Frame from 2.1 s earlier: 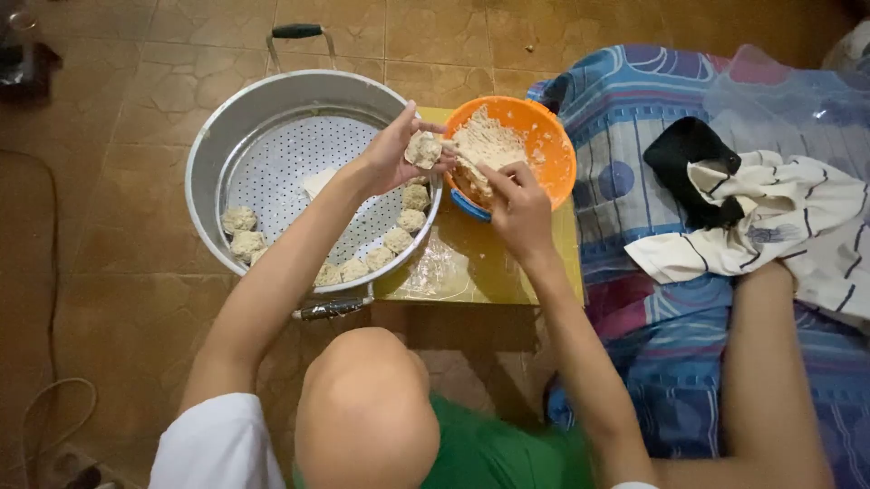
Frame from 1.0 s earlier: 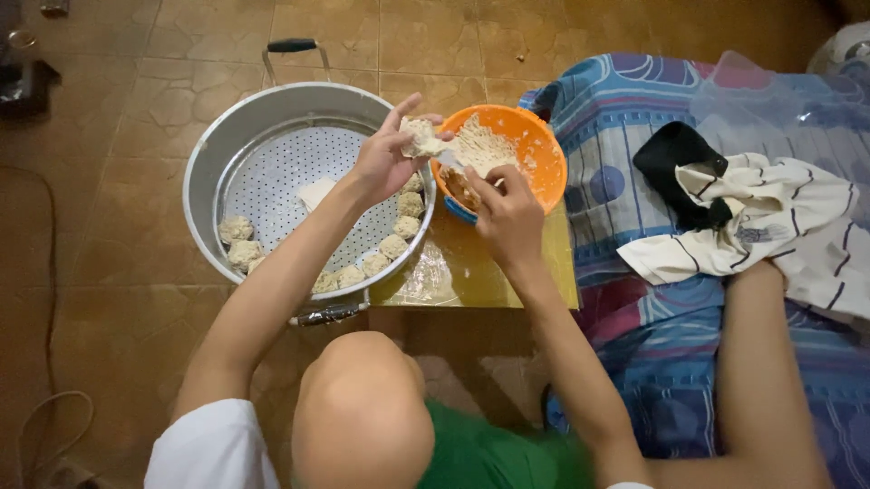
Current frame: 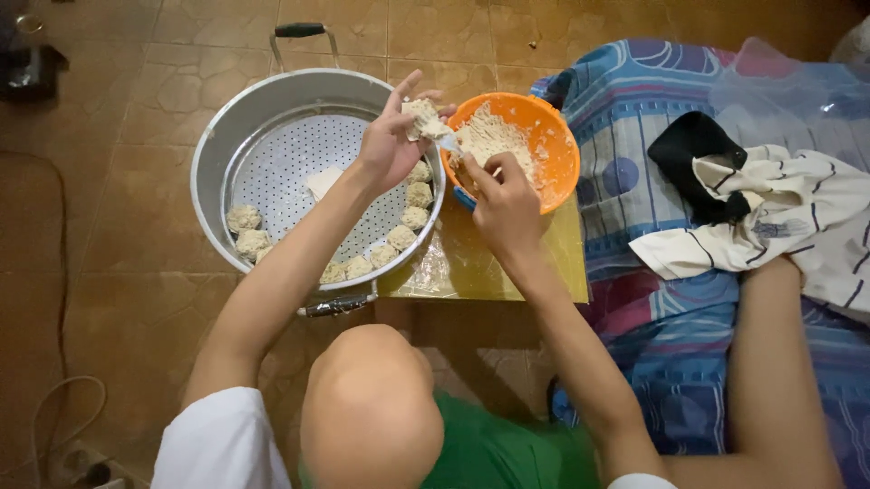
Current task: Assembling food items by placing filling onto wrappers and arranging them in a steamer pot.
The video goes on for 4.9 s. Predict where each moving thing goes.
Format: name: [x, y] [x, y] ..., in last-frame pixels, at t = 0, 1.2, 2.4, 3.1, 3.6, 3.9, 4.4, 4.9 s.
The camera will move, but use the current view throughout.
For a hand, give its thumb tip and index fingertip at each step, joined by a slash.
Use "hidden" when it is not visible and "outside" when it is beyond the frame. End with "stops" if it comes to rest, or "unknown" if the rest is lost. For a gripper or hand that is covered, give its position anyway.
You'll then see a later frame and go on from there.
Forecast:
dumpling (wrapper with filling): [420, 118] [405, 114] [423, 137] stops
metal fork: [458, 152] [530, 144] [508, 140] [485, 131] [472, 159] [498, 147] [478, 148] [470, 159]
left hand: [421, 115]/[420, 74] [402, 105]/[410, 89] [420, 119]/[439, 116] [412, 104]/[439, 107] [433, 127]/[446, 104] [425, 126]/[437, 100] stops
right hand: [491, 182]/[466, 157] [543, 160]/[534, 147] [520, 150]/[510, 141] [509, 152]/[495, 139] [499, 183]/[479, 160] [522, 168]/[503, 151] [511, 176]/[485, 154] [502, 189]/[479, 164]

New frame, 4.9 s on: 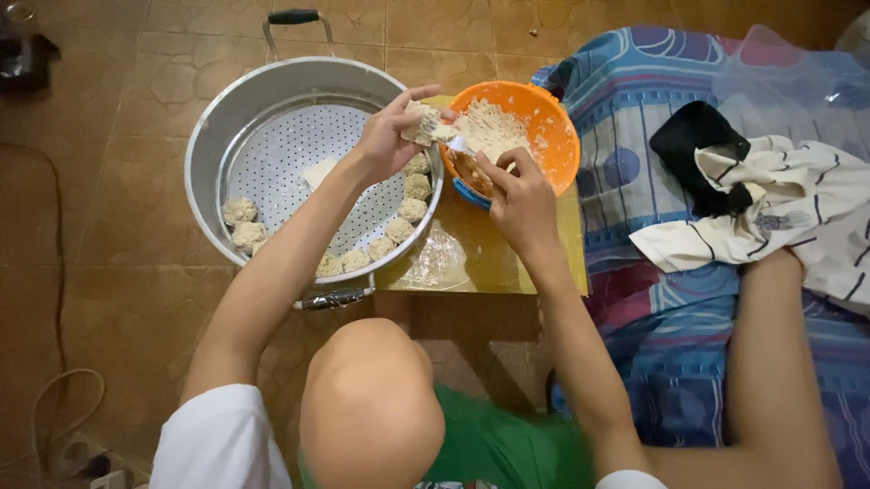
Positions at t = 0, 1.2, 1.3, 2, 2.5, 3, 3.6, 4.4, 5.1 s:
dumpling (wrapper with filling): [421, 124] [414, 158] [412, 161] [410, 150] [416, 132] stops
metal fork: [469, 152] [458, 167] [460, 172] [462, 158] [532, 125] [511, 131] [506, 135] [461, 141] [463, 137]
left hand: [422, 116]/[441, 90] [412, 85]/[429, 162] [412, 88]/[428, 165] [403, 80]/[425, 149] [420, 94]/[432, 112] [425, 103]/[436, 114] [410, 92]/[435, 113] [419, 115]/[434, 95] [416, 112]/[438, 98]
right hand: [501, 182]/[478, 156] [504, 184]/[466, 173] [505, 191]/[470, 181] [502, 181]/[470, 163] [549, 130]/[540, 142] [529, 134]/[514, 134] [522, 138]/[510, 128] [482, 156]/[469, 142] [486, 154]/[471, 141]

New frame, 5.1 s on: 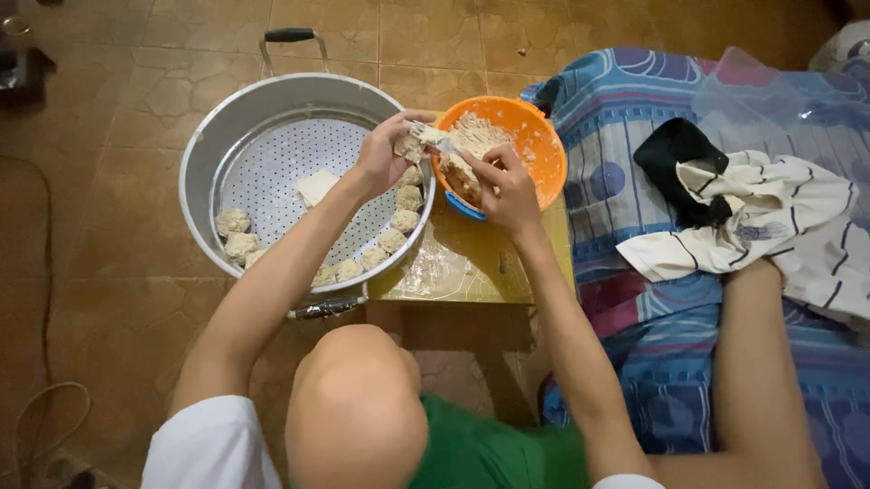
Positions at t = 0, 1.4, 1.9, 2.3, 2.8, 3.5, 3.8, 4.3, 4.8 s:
dumpling (wrapper with filling): [411, 144] [407, 138] [415, 152] [417, 153] [411, 150] [416, 135] [422, 129] [419, 124] [411, 118]
metal fork: [454, 151] [471, 137] [504, 146] [490, 147] [490, 147] [451, 156] [460, 146] [465, 141] [482, 142]
left hand: [409, 126]/[430, 113] [403, 108]/[421, 117] [419, 126]/[431, 135] [424, 128]/[433, 137] [418, 122]/[435, 136] [409, 111]/[427, 107] [418, 121]/[428, 102] [425, 134]/[431, 97] [418, 133]/[420, 92]
right hand: [476, 167]/[462, 155] [492, 158]/[477, 142] [516, 149]/[508, 159] [497, 153]/[489, 150] [497, 154]/[493, 145] [478, 182]/[459, 163] [493, 175]/[470, 153] [501, 168]/[476, 149] [513, 160]/[492, 145]

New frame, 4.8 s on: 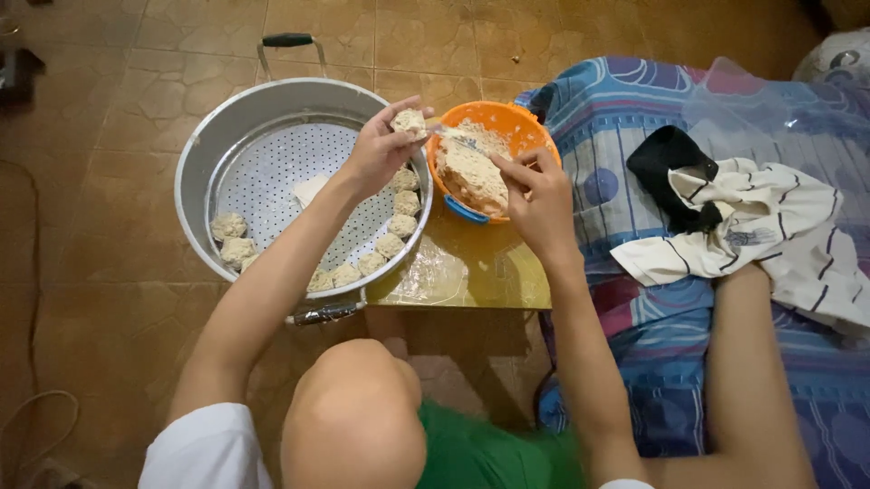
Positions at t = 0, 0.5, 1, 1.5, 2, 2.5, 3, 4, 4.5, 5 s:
dumpling (wrapper with filling): [409, 125] [414, 124] [409, 122] [404, 111] [401, 108] [396, 115] [405, 98] [412, 128] stops
metal fork: [480, 149] [468, 152] [462, 152] [457, 142] [454, 138] [450, 103] [463, 106] [481, 133] [481, 134] [474, 132]
left hand: [416, 140]/[418, 99] [415, 145]/[424, 101] [412, 129]/[419, 96] [401, 122]/[411, 82] [400, 122]/[406, 78] [396, 121]/[401, 80] [403, 106]/[409, 62] [410, 137]/[419, 102] [412, 134]/[413, 86] [415, 139]/[413, 101]
right hand: [511, 167]/[490, 152] [504, 178]/[480, 157] [500, 180]/[473, 158] [482, 167]/[462, 148] [483, 164]/[460, 148] [492, 121]/[460, 102] [517, 124]/[473, 102] [532, 148]/[494, 138] [533, 157]/[491, 141] [521, 148]/[483, 144]

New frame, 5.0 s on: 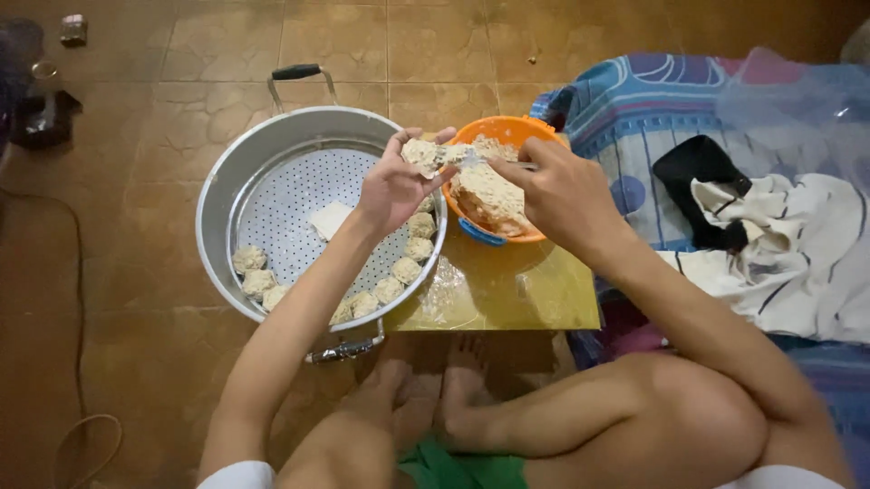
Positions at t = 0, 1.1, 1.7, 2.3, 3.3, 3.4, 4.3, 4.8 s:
dumpling (wrapper with filling): [423, 156] [406, 150] [406, 154] [404, 153] [399, 143] [403, 147] [401, 154] [406, 158]
metal fork: [481, 159] [479, 139] [462, 161] [456, 165] [461, 152] [463, 154] [449, 167] [511, 121]
left hand: [422, 168]/[417, 130] [399, 141]/[406, 123] [400, 141]/[406, 126] [394, 141]/[402, 122] [397, 149]/[420, 121] [394, 147]/[417, 118] [376, 131]/[407, 135] [390, 131]/[410, 136]
right hand: [532, 172]/[492, 169] [525, 158]/[490, 148] [511, 170]/[470, 166] [500, 180]/[462, 169] [519, 164]/[469, 159] [519, 163]/[472, 159] [494, 180]/[456, 171] [550, 146]/[519, 129]

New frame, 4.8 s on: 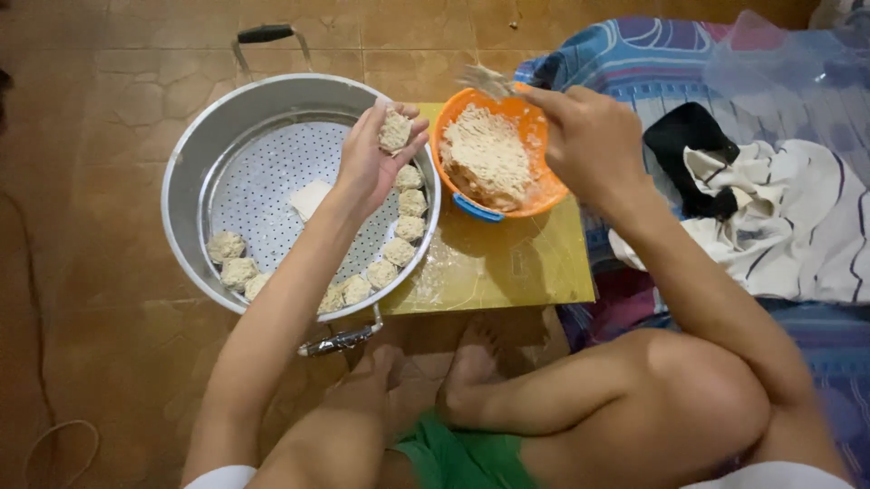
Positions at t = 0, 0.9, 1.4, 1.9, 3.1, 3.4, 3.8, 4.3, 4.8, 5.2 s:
dumpling (wrapper with filling): [394, 130] [421, 156] [420, 156] [419, 156] [421, 135] [412, 131] [409, 129] stops
metal fork: [511, 90] [550, 180] [545, 179] [534, 177] [469, 137] [488, 118] [462, 137] [464, 126] stops
left hand: [377, 100]/[398, 105] [427, 139]/[430, 135] [428, 139]/[429, 134] [424, 137]/[429, 135] [414, 129]/[428, 110] [403, 126]/[412, 105] [396, 122]/[409, 103] [397, 120]/[409, 100] [397, 118]/[401, 95] [388, 112]/[399, 101]
right hand: [552, 118]/[519, 99] [577, 175]/[568, 180] [552, 174]/[550, 170] [543, 172]/[542, 172] [509, 147]/[480, 138] [524, 130]/[496, 122] [503, 150]/[475, 147] [506, 142]/[473, 130] stops

